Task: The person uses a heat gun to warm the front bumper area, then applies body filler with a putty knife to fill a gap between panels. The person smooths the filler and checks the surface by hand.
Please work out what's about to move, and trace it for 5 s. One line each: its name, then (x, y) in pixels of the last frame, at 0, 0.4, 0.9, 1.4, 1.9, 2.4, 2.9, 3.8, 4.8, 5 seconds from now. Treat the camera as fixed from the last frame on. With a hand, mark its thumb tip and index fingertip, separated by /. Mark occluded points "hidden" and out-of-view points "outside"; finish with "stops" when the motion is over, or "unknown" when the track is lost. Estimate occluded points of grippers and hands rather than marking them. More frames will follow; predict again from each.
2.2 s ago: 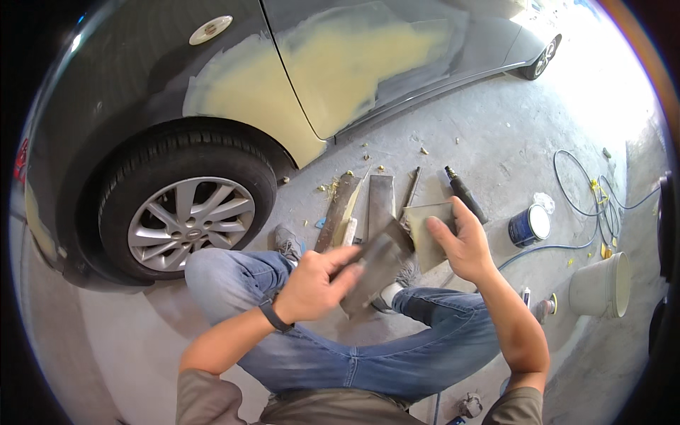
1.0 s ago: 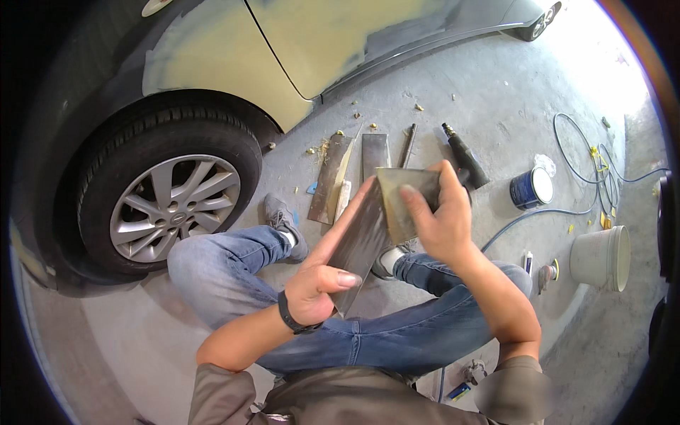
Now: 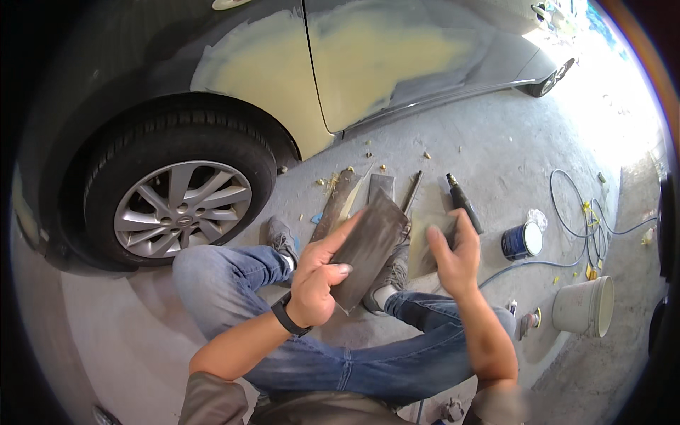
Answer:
rectangular dark steel scraper plate: (369, 250) (380, 290) (368, 279) (350, 242) (339, 226) (331, 229) (338, 235) (334, 235) (390, 286) (372, 267)
putty spreader with black grip: (431, 242) (448, 232) (444, 227) (346, 299) (385, 257) (382, 255) (379, 269) (392, 273) (419, 268) (393, 279)
left hand: (342, 274)/(364, 210) (342, 293)/(387, 260) (356, 279)/(385, 235) (351, 219)/(379, 239) (347, 216)/(327, 203) (338, 221)/(320, 210) (357, 238)/(338, 215) (341, 229)/(327, 210) (399, 276)/(389, 253) (376, 252)/(371, 239)
right hand: (425, 230)/(434, 226) (439, 222)/(445, 219) (463, 214)/(451, 198) (353, 290)/(367, 255) (379, 272)/(383, 246) (376, 277)/(380, 250) (378, 271)/(384, 280) (370, 282)/(369, 261) (431, 246)/(406, 249) (398, 256)/(377, 253)

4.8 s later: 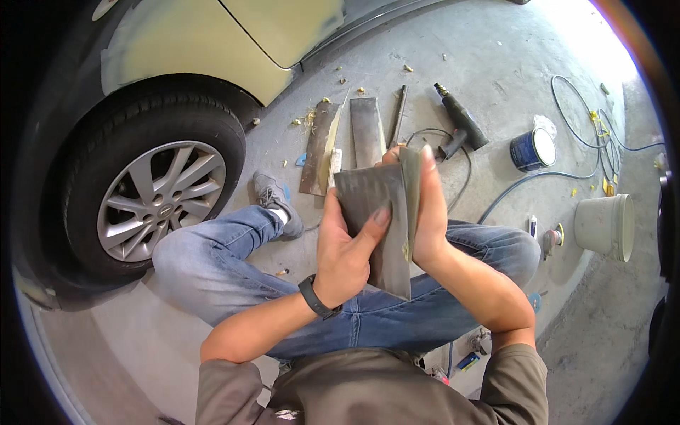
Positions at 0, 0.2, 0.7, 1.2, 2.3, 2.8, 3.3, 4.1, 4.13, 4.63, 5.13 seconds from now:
rectangular dark steel scraper plate: (376, 225) (349, 206) (360, 230) (346, 237) (283, 198) (271, 224) (288, 222) (319, 229) (320, 226) (318, 208) (315, 188)
putty spreader with black grip: (410, 197) (379, 215) (401, 204) (376, 255) (358, 264) (321, 198) (326, 247) hidden hidden hidden hidden
left hand: (383, 212)/(369, 184) (348, 187)/(343, 173) (364, 192)/(347, 168) (345, 231)/(340, 187) (280, 171)/(288, 157) (259, 204)/(254, 185) (267, 198)/(279, 187) (172, 220)/(193, 215) (171, 209)/(185, 191) (244, 80)/(277, 57) (210, 60)/(256, 36)
right hand: (419, 166)/(389, 175) (379, 186)/(356, 187) (383, 185)/(366, 170) (372, 208)/(370, 209) (343, 270)/(368, 247) (338, 228)/(308, 210) (334, 237)/(332, 224) (362, 240)/(362, 234) (361, 239)/(361, 232) (355, 243)/(358, 241) (358, 205)/(353, 205)

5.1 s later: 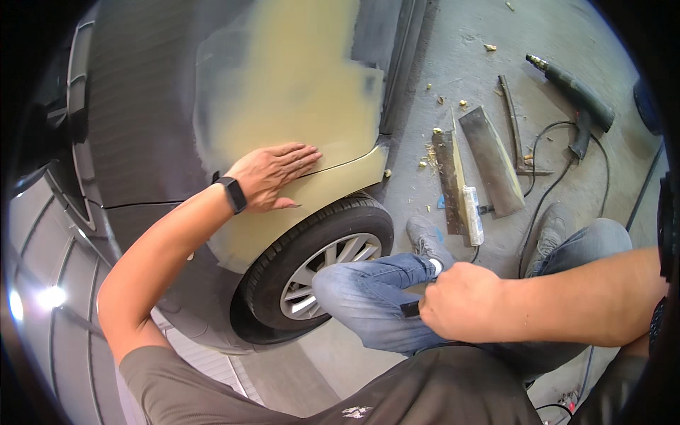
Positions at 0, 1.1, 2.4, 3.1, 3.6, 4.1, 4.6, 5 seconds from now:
rectangular dark steel scraper plate: (410, 309) (404, 292) (407, 295) (407, 296) (407, 297) (406, 298) (408, 308) (410, 315)
left hand: (298, 207)/(318, 157) (246, 227)/(270, 177) (229, 224)/(244, 165) (280, 159)/(297, 109) (353, 131)/(367, 92) (270, 150)/(289, 99) (341, 109)/(356, 70) (274, 98)/(289, 47)
right hand: (446, 318)/(447, 312) (443, 298)/(438, 292) (447, 301)/(448, 296) (443, 305)/(440, 301) (429, 332)/(436, 331) (447, 306)/(440, 303) (432, 335)/(442, 333) (443, 326)/(449, 319)

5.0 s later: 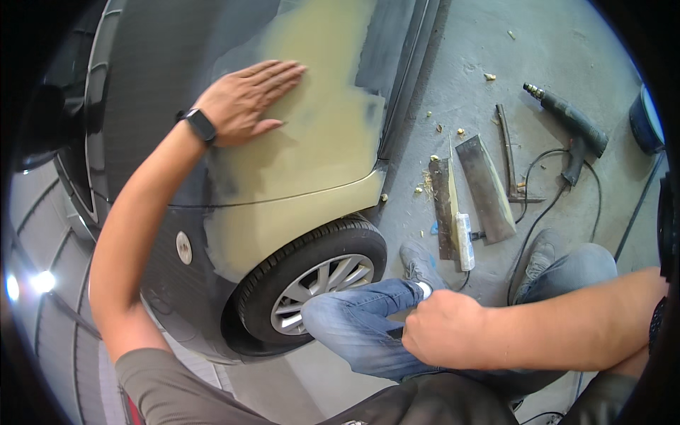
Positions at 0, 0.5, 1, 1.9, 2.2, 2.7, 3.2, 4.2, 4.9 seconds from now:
rectangular dark steel scraper plate: (396, 333) (425, 312) (423, 360) (454, 394) (453, 405) (441, 348) (511, 238) hidden (534, 86)
putty spreader with black grip: hidden (447, 332) (403, 418) (535, 371) (560, 378) (453, 421) (647, 192) (507, 15) (556, 26)
left hand: (280, 117)/(299, 70) (376, 329)/(408, 303) (405, 370)/(419, 348) (440, 395)/(445, 363) (442, 407)/(448, 382) (422, 358)/(436, 327) (483, 240)/(500, 165) (460, 239)/(422, 164) (524, 69)/(507, 68)
right hand: (428, 344)/(434, 338) (456, 327)/(468, 315) outside (546, 356)/(541, 334) (550, 363)/(572, 372) (453, 404)/(483, 414) (644, 128)/(634, 164) outside (542, 4)/(546, 20)

